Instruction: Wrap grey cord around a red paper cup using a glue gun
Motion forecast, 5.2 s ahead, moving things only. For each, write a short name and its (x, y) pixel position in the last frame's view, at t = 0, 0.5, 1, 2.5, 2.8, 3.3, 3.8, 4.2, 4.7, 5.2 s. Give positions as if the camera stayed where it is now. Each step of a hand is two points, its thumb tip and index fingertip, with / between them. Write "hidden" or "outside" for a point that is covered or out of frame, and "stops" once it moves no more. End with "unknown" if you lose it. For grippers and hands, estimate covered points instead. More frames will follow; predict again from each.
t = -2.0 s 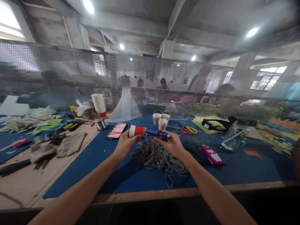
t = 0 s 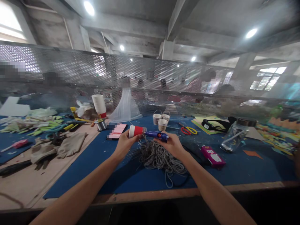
red and white paper cup: (137, 131) (137, 131) (137, 131) (139, 133) (138, 132) (140, 134) (141, 135) (142, 135) stops
blue glue gun: (158, 135) (158, 133) (159, 130) (166, 136) (176, 138) stops
left hand: (142, 135)/(140, 132) (142, 135)/(140, 131) (142, 134)/(140, 132) (143, 136)/(142, 133) (143, 136)/(141, 134) (144, 137)/(143, 135) (145, 140)/(144, 137) (146, 141)/(145, 137) (147, 143)/(146, 139) (148, 144)/(146, 139)
right hand: (156, 140)/(160, 140) (156, 138)/(160, 141) (159, 135)/(161, 138) (170, 133)/(172, 133) (148, 142)/(150, 140) (152, 132)/(151, 134) (153, 131)/(152, 132) stops

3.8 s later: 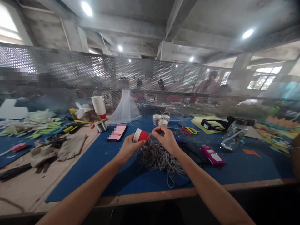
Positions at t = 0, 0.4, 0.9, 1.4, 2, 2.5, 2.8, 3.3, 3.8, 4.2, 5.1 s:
left hand: (147, 141)/(146, 138) (148, 142)/(146, 138) (148, 144)/(147, 140) (149, 145)/(148, 140) (150, 145)/(148, 140) (150, 146)/(148, 140) (150, 145)/(148, 141) (150, 146)/(148, 142) (150, 147)/(148, 142) (150, 147)/(148, 142) (149, 144)/(147, 140)

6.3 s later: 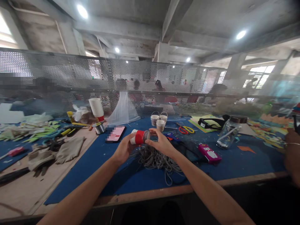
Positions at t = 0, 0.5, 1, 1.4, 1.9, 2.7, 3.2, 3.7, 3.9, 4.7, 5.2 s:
blue glue gun: (171, 137) (171, 137) (171, 137) (171, 137) (171, 137) (171, 137) (171, 137) (167, 136) (166, 136) (169, 131) (167, 119)
right hand: (147, 141)/(149, 130) (147, 145)/(148, 131) (147, 146)/(148, 129) (152, 138)/(151, 133) (154, 136)/(152, 134) (153, 137)/(152, 137) (151, 139)/(150, 138) (162, 132)/(160, 131) (171, 135)/(174, 136) (175, 133)/(176, 137) (173, 127)/(173, 124)

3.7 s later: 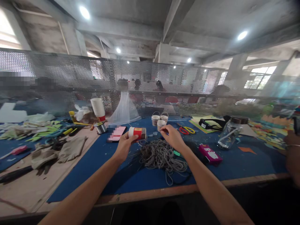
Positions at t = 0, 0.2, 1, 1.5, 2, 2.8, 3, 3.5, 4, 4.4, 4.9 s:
blue glue gun: (168, 136) (167, 136) (170, 131) (168, 119) (162, 124) (161, 129) (161, 131) (159, 135) stops
right hand: (163, 132)/(161, 131) (172, 135)/(174, 137) (176, 133)/(177, 137) (173, 127)/(174, 124) (167, 130)/(168, 127) (160, 135)/(161, 136) (159, 137)/(161, 140) (156, 141)/(160, 141) stops

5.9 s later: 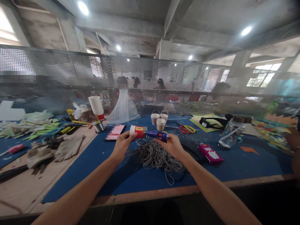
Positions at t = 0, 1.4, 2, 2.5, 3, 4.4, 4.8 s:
blue glue gun: (158, 135) (159, 133) (159, 134) (158, 135) (161, 129) (166, 135) (172, 136)
right hand: (156, 139)/(160, 137) (158, 137)/(161, 136) (157, 138)/(160, 136) (157, 139)/(159, 138) (159, 135)/(161, 136) (171, 134)/(175, 136) (149, 136)/(150, 134)

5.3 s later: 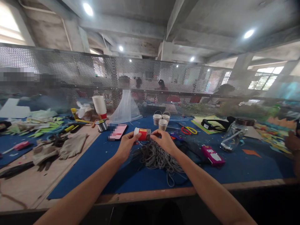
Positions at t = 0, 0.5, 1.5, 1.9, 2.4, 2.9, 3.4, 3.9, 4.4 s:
left hand: (141, 134)/(143, 133) (144, 136)/(145, 137) (145, 137)/(146, 138) stops

